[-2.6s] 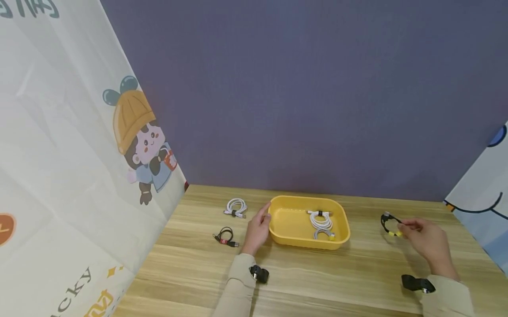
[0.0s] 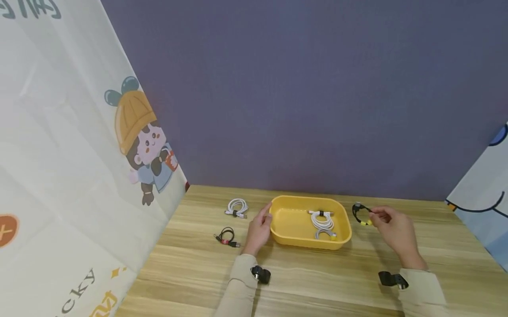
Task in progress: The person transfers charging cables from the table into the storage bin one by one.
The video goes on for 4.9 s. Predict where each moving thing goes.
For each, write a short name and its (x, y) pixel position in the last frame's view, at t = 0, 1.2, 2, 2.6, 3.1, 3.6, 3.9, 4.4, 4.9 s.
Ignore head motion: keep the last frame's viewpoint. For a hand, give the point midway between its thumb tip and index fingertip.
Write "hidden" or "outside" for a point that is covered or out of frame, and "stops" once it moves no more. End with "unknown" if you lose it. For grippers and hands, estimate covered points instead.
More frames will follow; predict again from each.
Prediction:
black cable with yellow tie: (363, 214) (347, 214) (333, 218) (322, 219) (320, 216) (317, 217) (315, 219) (307, 228) (304, 231)
right hand: (375, 214) (359, 214) (345, 216) (334, 217) (330, 214) (327, 215) (324, 217) (316, 225) (311, 228)

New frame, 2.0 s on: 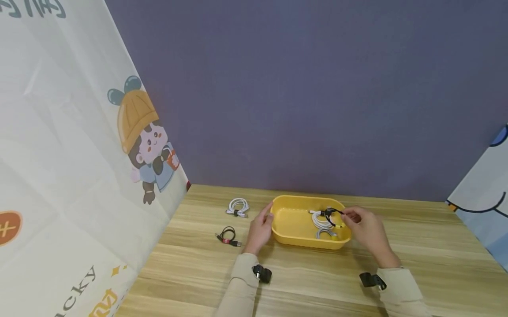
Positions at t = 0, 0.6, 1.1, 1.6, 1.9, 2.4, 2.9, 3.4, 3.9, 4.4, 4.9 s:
black cable with yellow tie: (334, 217) (323, 219) (321, 216) (317, 217) (316, 219) (308, 227) (304, 230) (303, 232) (304, 234) (313, 216) (313, 216)
left hand: (274, 209) (274, 209) (276, 206) (278, 206) (279, 205) (275, 209) (273, 209) (273, 209) (275, 209) (282, 197) (283, 197)
right hand: (346, 215) (335, 217) (331, 213) (328, 215) (325, 217) (317, 224) (312, 228) (309, 230) (311, 232) (319, 217) (320, 215)

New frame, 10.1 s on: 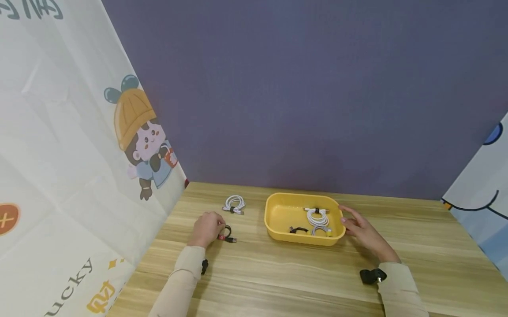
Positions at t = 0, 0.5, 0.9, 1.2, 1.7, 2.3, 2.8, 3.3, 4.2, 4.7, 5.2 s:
black cable with red tie: (225, 234) (225, 234) (226, 233) (226, 233) (227, 229) (228, 227) (229, 222) (232, 219) (237, 214) (240, 213) (245, 212)
left hand: (225, 227) (224, 229) (224, 229) (224, 230) (227, 226) (228, 222) (228, 217) (231, 214) (234, 210) (237, 208) (242, 207)

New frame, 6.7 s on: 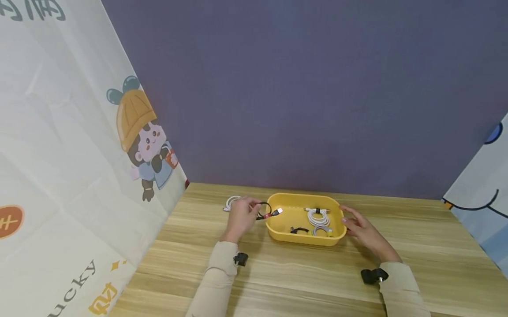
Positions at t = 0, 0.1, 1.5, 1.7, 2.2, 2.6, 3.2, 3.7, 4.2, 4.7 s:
black cable with red tie: (266, 210) (268, 210) (283, 210) (285, 213) (285, 217) (285, 220) (286, 223) stops
left hand: (263, 205) (264, 205) (283, 205) (284, 208) (285, 212) (285, 218) (284, 221) (284, 228) (285, 229) (283, 213)

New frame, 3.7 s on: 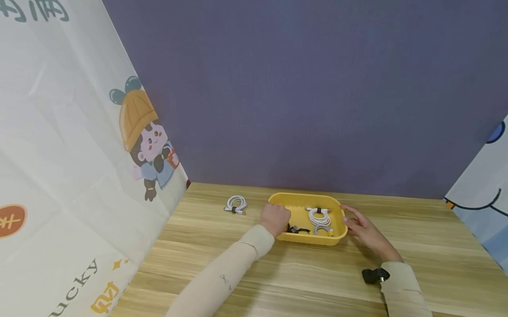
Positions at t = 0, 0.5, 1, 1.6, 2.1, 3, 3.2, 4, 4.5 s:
left hand: (286, 228) (287, 229) (285, 213) (270, 204) (252, 207) (247, 207) (247, 208) stops

